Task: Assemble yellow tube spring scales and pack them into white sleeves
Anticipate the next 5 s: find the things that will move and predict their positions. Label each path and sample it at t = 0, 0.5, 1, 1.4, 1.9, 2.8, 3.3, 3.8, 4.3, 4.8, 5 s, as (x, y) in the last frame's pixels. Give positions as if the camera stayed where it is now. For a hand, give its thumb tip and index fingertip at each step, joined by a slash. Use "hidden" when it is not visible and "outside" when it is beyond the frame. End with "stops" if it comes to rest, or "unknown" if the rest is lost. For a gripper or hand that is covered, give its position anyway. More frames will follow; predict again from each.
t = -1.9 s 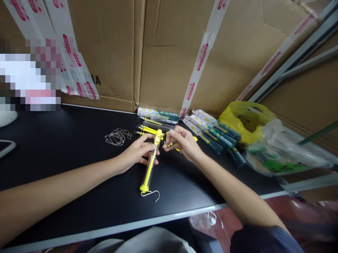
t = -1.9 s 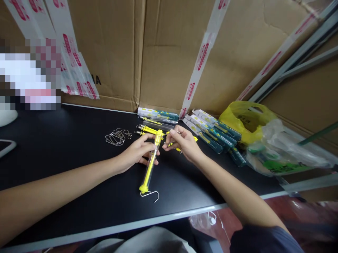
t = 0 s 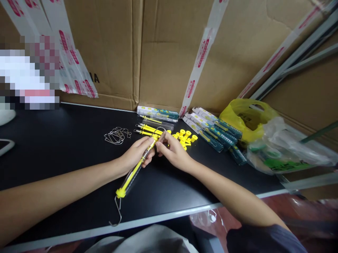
yellow tube spring scale: (139, 165) (138, 164) (136, 163) (137, 164) (136, 164) (145, 164) (146, 163) (153, 149) (162, 146) stops
metal hanging ring: (161, 134) (163, 133) (163, 134) (162, 134) (161, 134) (163, 143) (164, 148) (167, 141) hidden hidden hidden
left hand: (157, 137)/(154, 146) (156, 137)/(153, 152) (158, 139)/(144, 156) (155, 139)/(146, 158) (155, 137)/(156, 152) (159, 143)/(159, 144) (161, 144)/(152, 144) (160, 139)/(159, 143) (163, 148)/(162, 144) (163, 150)/(165, 140) (164, 151)/(165, 142)
right hand: (154, 142)/(159, 146) (153, 144)/(162, 144) (153, 146)/(162, 145) (156, 146)/(162, 147) (157, 145)/(164, 148) (163, 138)/(167, 139) (159, 143)/(159, 145) (166, 135)/(164, 136) (169, 129)/(162, 126) (167, 131)/(162, 129) (168, 129)/(165, 130)

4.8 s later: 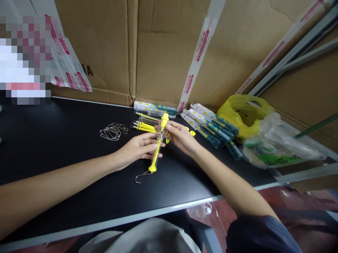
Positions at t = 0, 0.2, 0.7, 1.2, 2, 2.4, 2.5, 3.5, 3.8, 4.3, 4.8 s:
yellow tube spring scale: (159, 144) (160, 143) (176, 126) (177, 125) (174, 126) (173, 126) (173, 126) (172, 127) (170, 129) (170, 131) (181, 124)
left hand: (161, 146)/(163, 136) (162, 147)/(163, 138) (165, 158)/(164, 143) (161, 158)/(164, 152) (161, 150)/(155, 154) (159, 149)/(153, 153) (160, 148)/(153, 153) (159, 147)/(154, 153) (159, 150)/(149, 156) (157, 152)/(148, 154) (153, 154)/(153, 152)
right hand: (165, 126)/(160, 125) (166, 125)/(163, 126) (184, 109)/(180, 108) (188, 108)/(183, 108) (185, 110)/(182, 109) (186, 110)/(184, 111) (186, 110)/(184, 111) (184, 112)/(184, 114) (182, 113)/(182, 115) (180, 115)/(182, 117) (196, 105)/(192, 109)

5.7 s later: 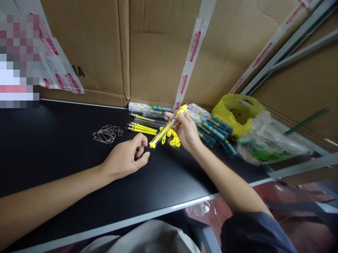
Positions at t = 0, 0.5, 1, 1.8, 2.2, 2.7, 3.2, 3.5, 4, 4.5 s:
yellow tube spring scale: (167, 129) (146, 142) (141, 140) (130, 129) (120, 129) (125, 136) (141, 151) (136, 148) (122, 156) (129, 162)
white and teal packaging sleeve: hidden (211, 117) (210, 119) (188, 114) (172, 131) (171, 136) (180, 157) (182, 153) (186, 152) (183, 157)
left hand: (147, 153)/(145, 149) (153, 151)/(150, 129) (146, 143)/(149, 127) (146, 133)/(139, 115) (131, 129)/(129, 131) (141, 141)/(138, 126) (151, 158)/(150, 152) (146, 152)/(147, 145) (139, 157)/(143, 152) (141, 164)/(154, 148)
right hand: (179, 111)/(178, 114) (155, 135)/(154, 129) (189, 107)/(189, 108) (184, 118)/(181, 108) (171, 136)/(166, 126) (172, 142)/(167, 131) (147, 164)/(151, 145) (154, 154)/(159, 143) (151, 162)/(153, 147) (147, 164)/(146, 158)

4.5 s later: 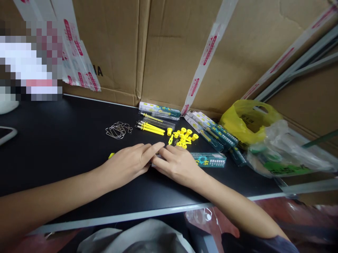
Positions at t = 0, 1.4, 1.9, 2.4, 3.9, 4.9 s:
yellow tube spring scale: (136, 159) (155, 155) (157, 153) hidden hidden hidden
white and teal packaging sleeve: (191, 160) (190, 158) (189, 160) (186, 162) (185, 160) (184, 156)
left hand: (147, 162)/(161, 148) (155, 154)/(152, 156) (156, 152)/(154, 150) (155, 158)/(151, 155) (155, 154)/(154, 160) (154, 156)/(153, 152)
right hand: (154, 162)/(153, 157) (157, 162)/(159, 151) (157, 160)/(160, 148) (153, 165)/(155, 152) (152, 165)/(156, 145) (159, 157)/(159, 146)

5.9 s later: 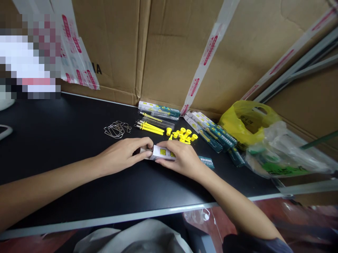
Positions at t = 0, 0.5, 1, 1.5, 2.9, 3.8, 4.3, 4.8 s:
white and teal packaging sleeve: (182, 157) (181, 158) (180, 158) (180, 158) (175, 152) (165, 146) (148, 127) (150, 124)
left hand: (151, 153)/(152, 152) (154, 148)/(150, 149) (151, 151)/(147, 149) (152, 150)/(148, 148) (150, 151)/(141, 147) (147, 134)/(134, 135) (121, 110)/(113, 114) (120, 111)/(113, 117)
right hand: (157, 161)/(157, 149) (156, 162)/(156, 149) (155, 163)/(156, 150) (155, 163)/(155, 150) (159, 157)/(158, 144) (160, 155)/(159, 137) (167, 143)/(171, 130) (173, 137)/(176, 124)

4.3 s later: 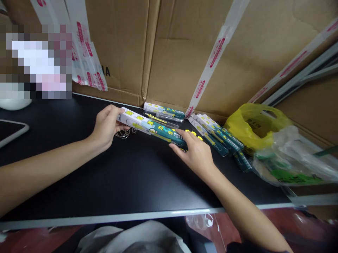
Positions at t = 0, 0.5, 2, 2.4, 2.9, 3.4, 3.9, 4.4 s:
white and teal packaging sleeve: (153, 128) (155, 126) (171, 107) (167, 112) (164, 112) (162, 114) stops
yellow spring rod: (154, 131) (154, 131) (154, 131) (153, 143) (158, 158) (157, 161) (158, 149) (159, 139)
yellow spring rod: (155, 129) (155, 129) (155, 129) (152, 139) (154, 151) (152, 156) (155, 145) (157, 135)
left hand: (127, 111)/(119, 115) (126, 112)/(119, 118) (163, 116)/(162, 116) (162, 119)/(163, 117) (164, 118)/(162, 118) (164, 123)/(165, 120) (151, 135)/(150, 137) (151, 133)/(153, 132)
right hand: (171, 144)/(175, 131) (177, 138)/(180, 126) (185, 115)/(185, 110) (179, 119)/(179, 113) (177, 120)/(180, 114) (147, 174)/(152, 157) (139, 132)/(145, 130) (161, 142)/(164, 133)

